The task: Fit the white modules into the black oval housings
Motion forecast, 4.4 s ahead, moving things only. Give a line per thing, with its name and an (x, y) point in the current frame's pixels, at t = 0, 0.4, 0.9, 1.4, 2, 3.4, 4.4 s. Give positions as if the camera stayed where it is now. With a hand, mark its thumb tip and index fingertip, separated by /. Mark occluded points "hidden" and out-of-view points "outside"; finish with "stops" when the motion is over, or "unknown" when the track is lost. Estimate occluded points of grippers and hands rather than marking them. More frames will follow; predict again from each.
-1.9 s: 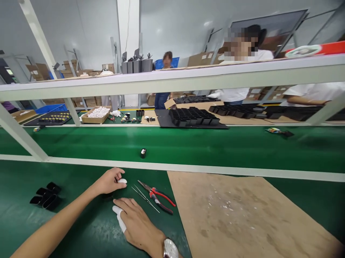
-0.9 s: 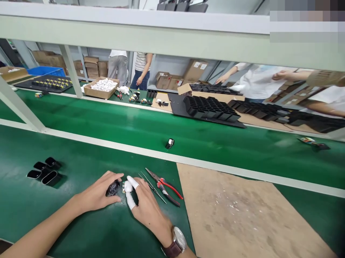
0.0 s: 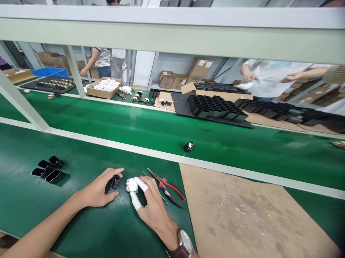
black oval housing: (115, 183) (112, 182) (117, 195) (118, 189) (118, 189) (118, 191) (117, 193)
white module: (132, 186) (132, 185) (135, 183) (127, 191) (127, 190) (124, 190) (122, 191)
left hand: (116, 191)/(124, 169) (118, 194)/(121, 167) (119, 208)/(128, 189) (123, 194)/(129, 177) (122, 194)/(129, 179) (125, 199)/(130, 185) (122, 198)/(129, 190)
right hand: (137, 190)/(133, 178) (137, 190)/(135, 179) (139, 190)/(138, 176) (134, 198)/(130, 185) (133, 197)/(129, 182) (126, 201)/(124, 193) (130, 197)/(121, 187)

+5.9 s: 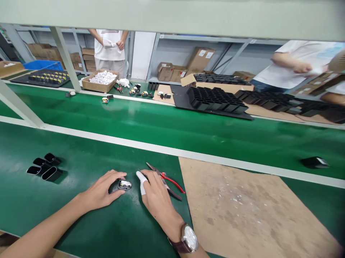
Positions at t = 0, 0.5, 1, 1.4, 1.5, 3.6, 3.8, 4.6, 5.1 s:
black oval housing: (122, 186) (117, 187) (120, 187) (125, 187) (127, 186) hidden hidden (130, 131) (130, 131)
white module: (125, 185) (122, 187) (124, 186) (127, 185) hidden hidden hidden (130, 129) (130, 129)
left hand: (122, 190)/(127, 175) (122, 189)/(127, 175) (123, 192)/(127, 179) (123, 191)/(126, 191) (124, 186)/(124, 183) unknown
right hand: (146, 184)/(135, 173) (129, 193)/(122, 183) (131, 192)/(129, 183) (131, 193)/(128, 176) (128, 196)/(130, 173) unknown

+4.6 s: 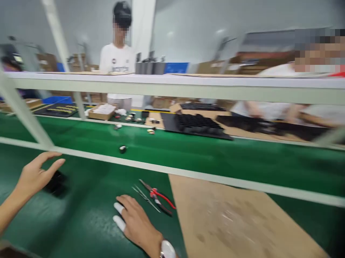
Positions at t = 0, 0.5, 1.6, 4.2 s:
black oval housing: (58, 189) (52, 191) (94, 183) (110, 188)
left hand: (61, 158)/(58, 154) (61, 197)/(56, 173) (97, 188)/(96, 185) (113, 183)/(116, 179)

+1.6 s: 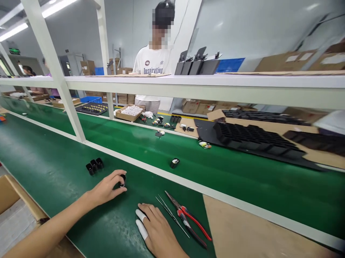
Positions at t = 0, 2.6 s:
black oval housing: (121, 181) (136, 190)
left hand: (123, 187)/(123, 184) (139, 187)/(141, 183)

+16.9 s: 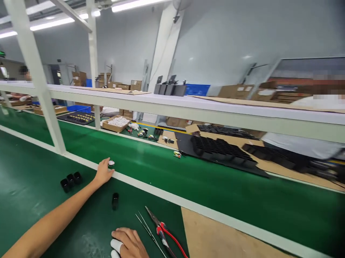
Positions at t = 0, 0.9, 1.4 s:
white module: (111, 164) (116, 196) (121, 226)
right hand: (113, 247)/(113, 246) (136, 241)/(141, 222) (129, 239)/(123, 218)

